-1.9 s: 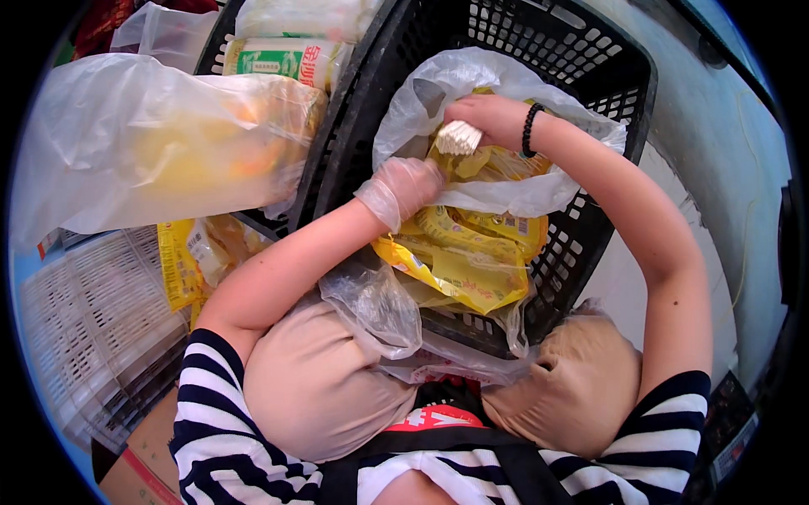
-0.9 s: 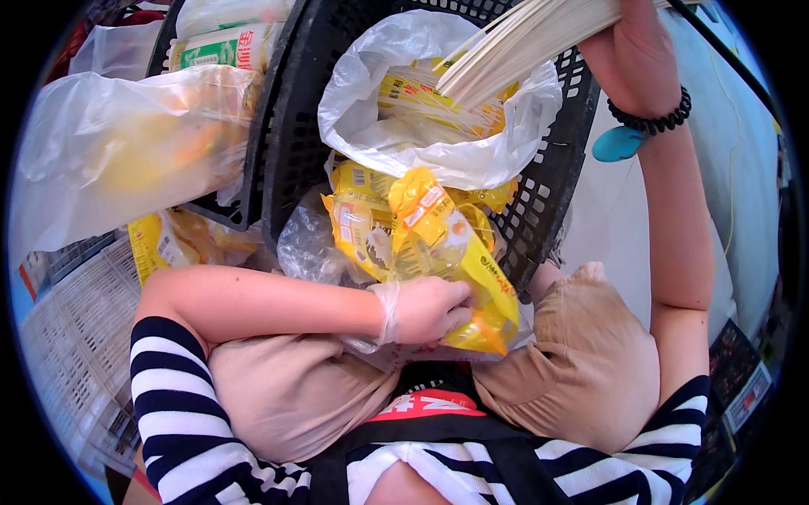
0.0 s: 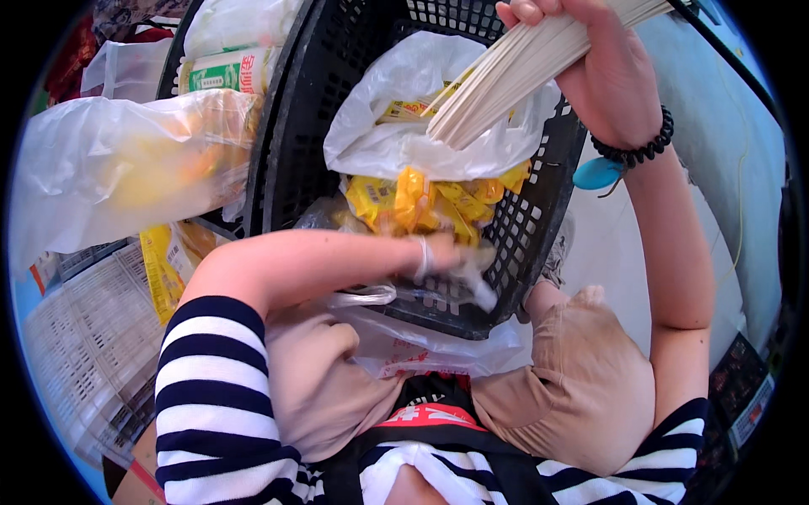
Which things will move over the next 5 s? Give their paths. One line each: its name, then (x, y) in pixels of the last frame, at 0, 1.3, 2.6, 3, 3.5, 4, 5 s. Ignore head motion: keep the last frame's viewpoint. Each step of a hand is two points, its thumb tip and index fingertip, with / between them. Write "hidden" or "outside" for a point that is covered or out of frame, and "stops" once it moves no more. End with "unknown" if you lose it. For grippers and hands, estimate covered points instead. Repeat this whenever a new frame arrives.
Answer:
bundle of dry noodles: (537, 53) (457, 93) (345, 130) (319, 144) (307, 127) (294, 147) (324, 272)
yellow noodle packet: (420, 215) (385, 436) stops
left hand: (473, 245)/(456, 248) (533, 237)/(490, 24) (403, 278)/(419, 117) (416, 332)/(401, 194) (417, 270)/(416, 205) (391, 211)/(400, 145) (317, 415)/(424, 175)
right hand: outside (272, 90)/(325, 96) (462, 171)/(416, 154) (461, 169)/(412, 156) (448, 175)/(388, 159) (351, 278)/(363, 242) (359, 340)/(372, 327)

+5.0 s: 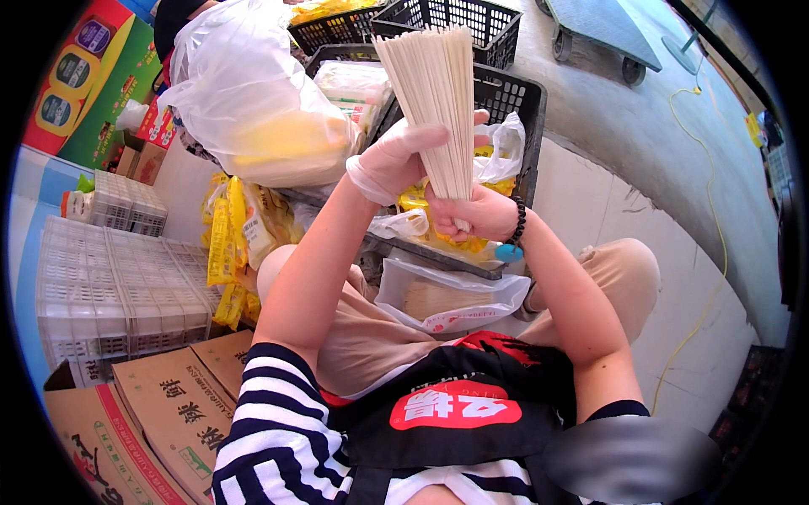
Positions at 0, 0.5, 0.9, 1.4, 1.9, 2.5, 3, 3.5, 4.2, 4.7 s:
bundle of dry noodles: (441, 124) (399, 111) (421, 112) (397, 108) (444, 110) (441, 124) (441, 126) (448, 126) (444, 129) (415, 137)
left hand: (447, 127)/(470, 102) (430, 82)/(431, 94) (469, 129)/(463, 118) (439, 106)/(432, 112) (455, 135)/(460, 115) (452, 145)/(448, 120) (459, 147)/(451, 125) (436, 122)/(439, 108) (444, 134)/(442, 111) (439, 116)/(444, 121)
right hand: (433, 202)/(436, 211) (470, 158)/(419, 175) (459, 166)/(437, 158) (443, 168)/(427, 157) (435, 196)/(438, 197) (431, 201)/(427, 204) (429, 207)/(426, 210) (431, 208)/(427, 209) (430, 211)/(424, 211) (434, 204)/(418, 210)

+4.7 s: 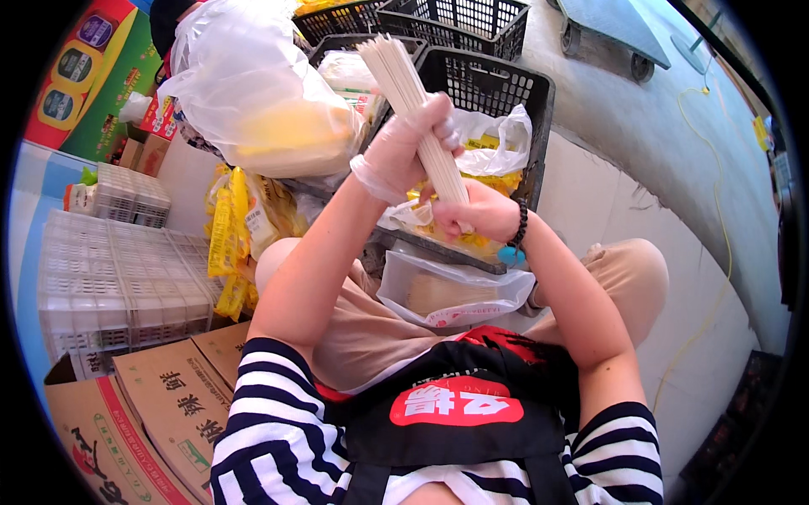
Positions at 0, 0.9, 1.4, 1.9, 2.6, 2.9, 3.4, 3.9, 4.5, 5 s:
bundle of dry noodles: (422, 126) (435, 165) (475, 211) (453, 307) (455, 294) hidden hidden hidden hidden hidden
left hand: (447, 105)/(453, 110) (459, 149)/(467, 146) (437, 315)/(437, 289) (428, 360)/(431, 347) (432, 355)/(431, 348) (407, 292)/(380, 284) (379, 287)/(373, 289) (380, 279)/(371, 281) (408, 334)/(410, 311) (402, 344)/(398, 338)
right hand: (441, 196)/(424, 202) (437, 209)/(433, 174) (506, 261)/(502, 241) (488, 314)/(496, 304) (469, 306)/(466, 277) (503, 290)/(528, 287) (521, 291)/(534, 301) (518, 288)/(534, 306) (493, 300)/(500, 310) (457, 279)/(459, 274)

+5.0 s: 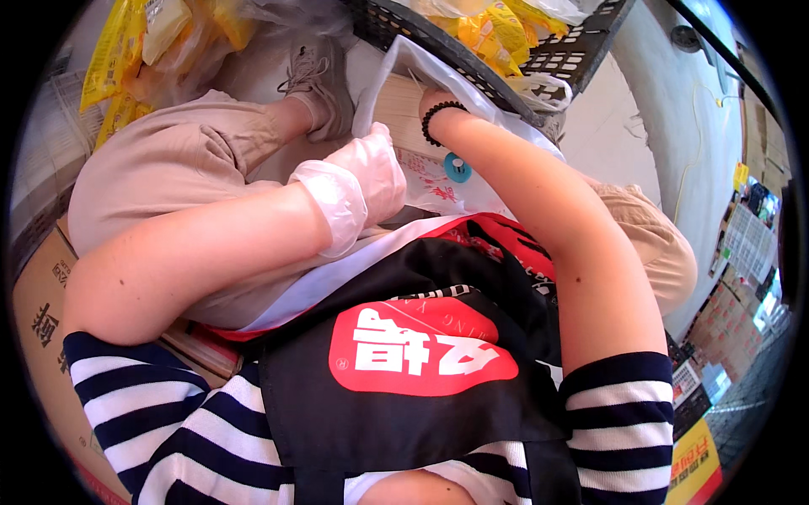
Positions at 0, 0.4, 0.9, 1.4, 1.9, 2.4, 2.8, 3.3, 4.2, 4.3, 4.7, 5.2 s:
yellow noodle packet: hidden hidden hidden outside outside outside (501, 2) (500, 3) outside outside outside outside
white plastic bag with red print: (436, 139) (432, 140) (442, 103) (489, 133) stops
left hand: (361, 191)/(356, 180) (358, 193)/(351, 185) (378, 177)/(376, 168) outside outside outside outside outside outside outside outside outside
right hand: (428, 109)/(429, 103) (427, 104)/(428, 104) (428, 169)/(428, 158) outside (504, 41)/(495, 41) outside (538, 14)/(539, 20) (543, 17)/(546, 22) outside outside outside (487, 8)/(484, 16)

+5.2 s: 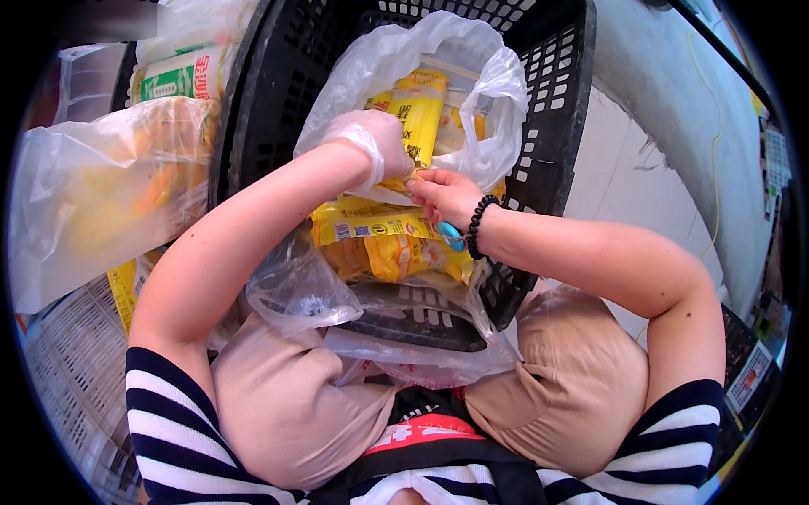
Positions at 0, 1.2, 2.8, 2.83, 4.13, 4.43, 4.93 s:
yellow noodle packet: (415, 120) (418, 96) (421, 97) (422, 97) (417, 109) (417, 113) (416, 117)
left hand: (405, 164)/(381, 148) (401, 137)/(393, 136) (392, 130)/(383, 130) (394, 132)/(385, 131) (397, 126)/(388, 127) (409, 130)/(398, 132) (411, 132)/(399, 133)
right hand: (404, 182)/(409, 182) (413, 132)/(422, 133) (423, 140)/(443, 134) (423, 139)/(444, 131) (435, 113)/(446, 107) (431, 104)/(444, 104) (429, 112)/(436, 108)

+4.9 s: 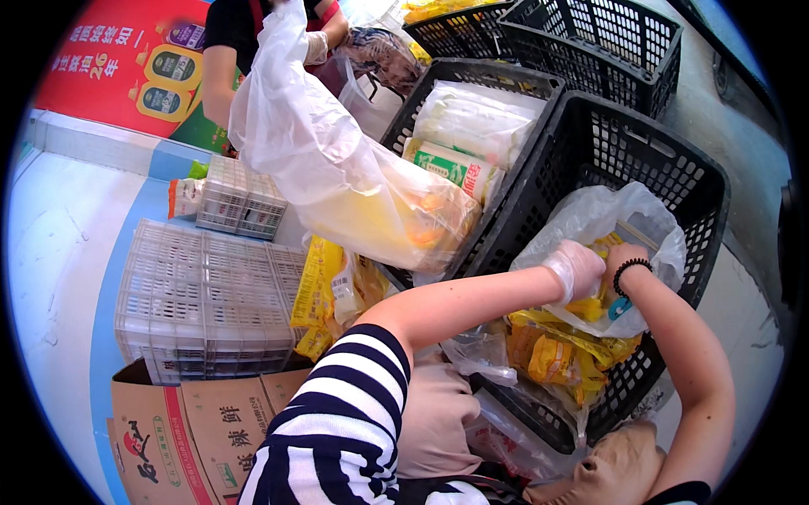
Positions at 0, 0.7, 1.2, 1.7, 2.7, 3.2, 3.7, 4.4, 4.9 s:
yellow noodle packet: (598, 268) (591, 261) (612, 248) (612, 250) (595, 253) (601, 254) (585, 258) (580, 259) (580, 264)
left hand: (591, 279)/(583, 277) (567, 246)/(556, 246) (592, 248)/(588, 239) (606, 241)/(602, 235) (587, 215)/(586, 214) (567, 243)/(571, 223) (560, 275)/(551, 263) (561, 275)/(552, 259) (562, 282)/(549, 262)
right hand: (608, 266)/(614, 264) (629, 264)/(632, 261) (614, 243)/(615, 255) (607, 253)/(607, 263) (632, 274)/(637, 265) (639, 267)/(641, 262) (602, 254)/(596, 245) (592, 253)/(588, 245) (597, 261)/(592, 244)

